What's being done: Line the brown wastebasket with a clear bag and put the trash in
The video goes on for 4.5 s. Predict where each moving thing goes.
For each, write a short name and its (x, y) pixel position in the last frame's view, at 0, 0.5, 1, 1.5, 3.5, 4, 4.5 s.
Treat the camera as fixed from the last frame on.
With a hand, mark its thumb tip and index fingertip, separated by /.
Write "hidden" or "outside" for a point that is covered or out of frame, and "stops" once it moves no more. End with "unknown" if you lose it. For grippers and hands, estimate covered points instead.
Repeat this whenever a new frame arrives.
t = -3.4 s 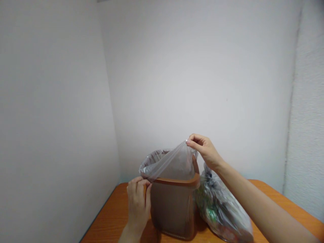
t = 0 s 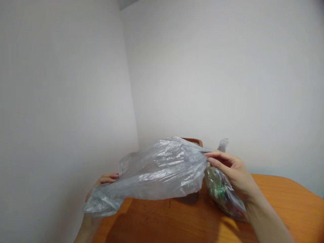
empty clear plastic bag: (157, 174) outside outside (260, 214) hidden hidden (157, 155)
clear bag filled with trash: (225, 186) (225, 186) (225, 186) (225, 186) (225, 186) (225, 186) (233, 194)
right hand: (208, 159)/(206, 157) (221, 199)/(217, 191) (250, 218)/(255, 226) (311, 166)/outside (227, 169)/(221, 159) (254, 160)/(253, 156) (226, 176)/(225, 163)

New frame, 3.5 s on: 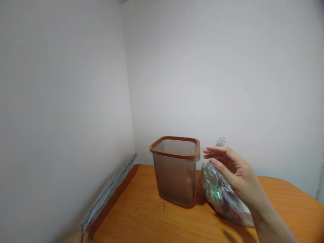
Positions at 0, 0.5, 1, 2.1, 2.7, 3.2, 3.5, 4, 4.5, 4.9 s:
brown translucent wastebasket: (175, 171) (175, 171) (178, 165) (194, 173) (195, 175) stops
clear bag filled with trash: (223, 190) (223, 190) (226, 189) (204, 96) (194, 150) (195, 150) (196, 151) (194, 151) (195, 153) (191, 150)
right hand: (212, 160)/(208, 150) (243, 155)/(243, 152) (217, 172)/(217, 160) (221, 83)/(227, 77) (193, 139)/(195, 138) (200, 141)/(196, 140) (205, 140)/(207, 141) (204, 139)/(205, 141) (202, 143)/(202, 140) (214, 136)/(215, 138)

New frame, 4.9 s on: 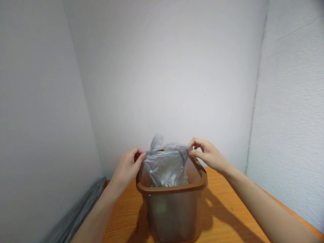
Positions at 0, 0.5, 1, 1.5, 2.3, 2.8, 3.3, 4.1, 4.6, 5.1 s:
clear bag filled with trash: (168, 172) (170, 174) (169, 174) (172, 182) (173, 179) (172, 174) (173, 175) (173, 177) (174, 178) (174, 175)
left hand: (147, 153)/(144, 159) (145, 158)/(147, 154) (140, 171)/(135, 173) (131, 213)/(139, 203) (145, 156)/(142, 161) unknown
right hand: (188, 151)/(189, 153) (193, 150)/(188, 153) (203, 157)/(202, 159) (212, 197)/(209, 200) (187, 153)/(187, 155) (180, 145)/(182, 148) (199, 159)/(199, 163) (213, 186)/(210, 186) (209, 200)/(202, 194) (216, 228)/(209, 223)

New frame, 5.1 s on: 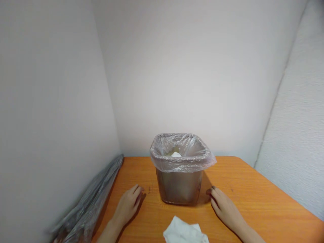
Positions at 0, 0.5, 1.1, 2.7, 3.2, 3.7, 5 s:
left hand: (143, 194)/(144, 194) (139, 193)/(141, 193) (141, 192)/(142, 192) (156, 171)/(152, 162) (149, 156)/(153, 156) (152, 137)/(154, 141) (157, 136)/(158, 140)

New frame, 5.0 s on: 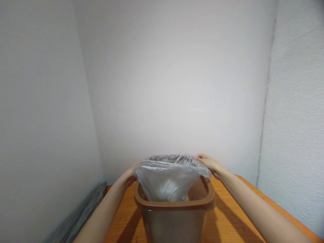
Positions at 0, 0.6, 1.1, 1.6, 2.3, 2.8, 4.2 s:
clear bag filled with trash: (171, 180) (171, 179) (174, 178) (170, 180) (168, 180) (169, 182) (168, 187)
left hand: (148, 161)/(150, 165) (126, 156)/(122, 155) (125, 170)/(125, 170) (142, 174)/(146, 163) (149, 143)/(145, 157) (176, 176)/(174, 164) (154, 152)/(150, 157)
right hand: (193, 158)/(196, 162) (220, 150)/(220, 147) (223, 166)/(221, 172) (208, 174)/(201, 164) (192, 142)/(197, 153) (167, 157)/(170, 166) (201, 187)/(186, 187)

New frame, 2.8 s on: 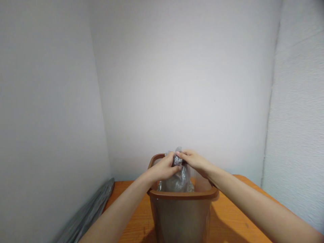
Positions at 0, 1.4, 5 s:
brown translucent wastebasket: (182, 205) (182, 205) outside
clear bag filled with trash: (176, 176) (175, 181) (253, 212)
left hand: (183, 171)/(180, 160) (161, 149)/(157, 154) outside/(151, 217)
right hand: (174, 153)/(176, 162) (207, 181)/(193, 181) outside

